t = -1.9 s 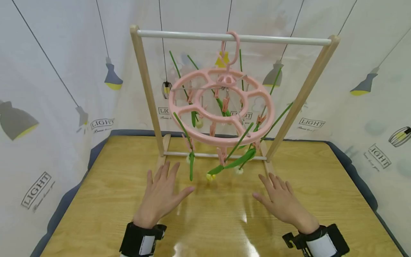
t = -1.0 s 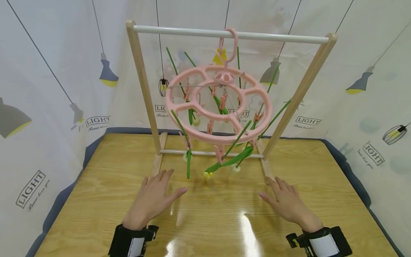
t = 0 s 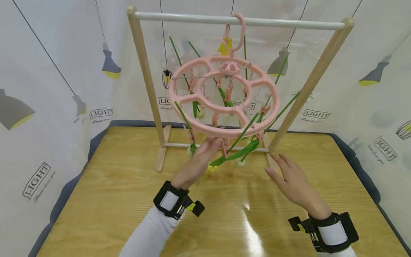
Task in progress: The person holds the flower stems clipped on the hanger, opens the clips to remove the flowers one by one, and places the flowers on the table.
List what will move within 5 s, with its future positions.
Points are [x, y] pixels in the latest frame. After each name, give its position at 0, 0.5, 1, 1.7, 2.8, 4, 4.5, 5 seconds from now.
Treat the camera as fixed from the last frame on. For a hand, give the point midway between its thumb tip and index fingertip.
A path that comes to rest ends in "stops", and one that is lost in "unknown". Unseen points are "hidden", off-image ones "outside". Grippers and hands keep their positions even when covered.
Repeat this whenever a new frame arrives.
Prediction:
yellow tulip: [234, 146] [237, 149] [237, 151] [240, 153] [238, 152] [244, 152] [259, 152] [283, 147]
left hand: [222, 135] [232, 147] [236, 146] [238, 154] [234, 149] [227, 148] [219, 144] [205, 139]
right hand: [266, 160] [257, 158] [257, 150] [269, 137] [262, 136] [264, 134] [282, 132] [304, 126]

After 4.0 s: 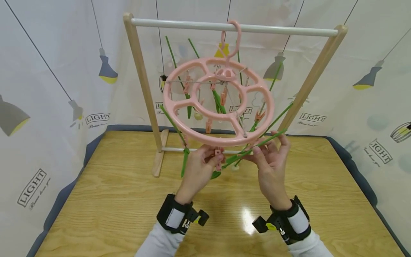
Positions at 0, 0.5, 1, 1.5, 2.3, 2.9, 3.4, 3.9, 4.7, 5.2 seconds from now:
yellow tulip: [241, 156] [256, 155] [280, 151] [295, 144] [317, 138] [325, 137] [316, 147] [313, 167] [299, 175] [297, 183]
left hand: [224, 152] [216, 148] [202, 143] [194, 142] stops
right hand: [261, 138] [279, 136] [300, 130] [313, 121] [332, 108] [330, 101] [314, 113] [303, 131] [290, 143] [286, 152]

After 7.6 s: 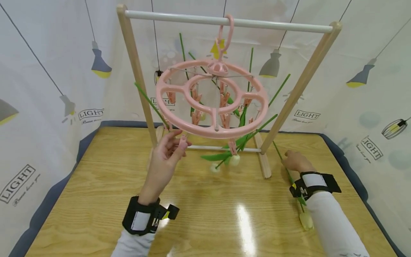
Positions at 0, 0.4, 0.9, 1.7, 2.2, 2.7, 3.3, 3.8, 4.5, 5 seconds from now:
white tulip: [243, 143] [243, 143] [243, 143] [242, 144] [235, 149] [220, 152] [218, 151] [218, 154] stops
left hand: [187, 137] [188, 137] [189, 142] [212, 158] [216, 155] [214, 145] [213, 143] [215, 147] [214, 145] [214, 143]

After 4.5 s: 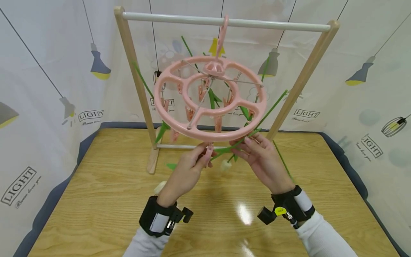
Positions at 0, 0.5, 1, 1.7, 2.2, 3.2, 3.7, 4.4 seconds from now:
white tulip: [216, 156] [214, 155] [215, 155] [214, 154] [214, 155] [218, 157] [232, 156] [264, 151]
left hand: [213, 145] [213, 143] [213, 145] [210, 145] [209, 145] [202, 145] [193, 138] [188, 138]
right hand: [241, 135] [242, 135] [241, 135] [238, 137] [237, 136] [240, 137] [251, 133] [283, 117]

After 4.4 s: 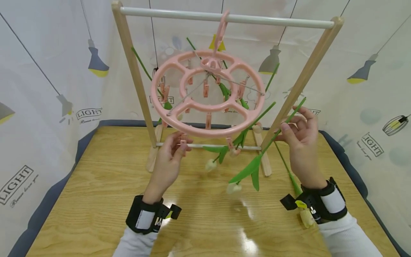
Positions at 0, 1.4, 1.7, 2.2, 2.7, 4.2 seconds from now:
white tulip: [265, 150] [317, 132] [324, 135] [321, 151] [313, 166] [295, 171]
right hand: [285, 116] [329, 94] [329, 96] [316, 112] [301, 128] [283, 150]

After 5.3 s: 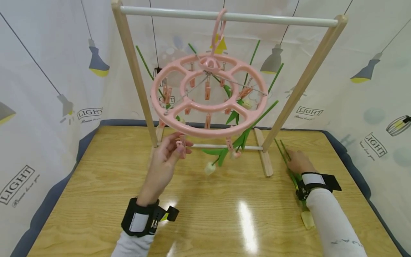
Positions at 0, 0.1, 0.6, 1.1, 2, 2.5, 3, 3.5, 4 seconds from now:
white tulip: [240, 137] [240, 137] [240, 137] [240, 137] [243, 135] [241, 139] [235, 142] [227, 146] [219, 147]
left hand: [186, 138] [186, 138] [187, 138] [188, 137] [189, 142] [196, 146] [200, 154] [201, 152] [210, 147]
right hand: [285, 154] [285, 153] [288, 151] [266, 146] [242, 126] [237, 130] [233, 134] [226, 138] [220, 135]

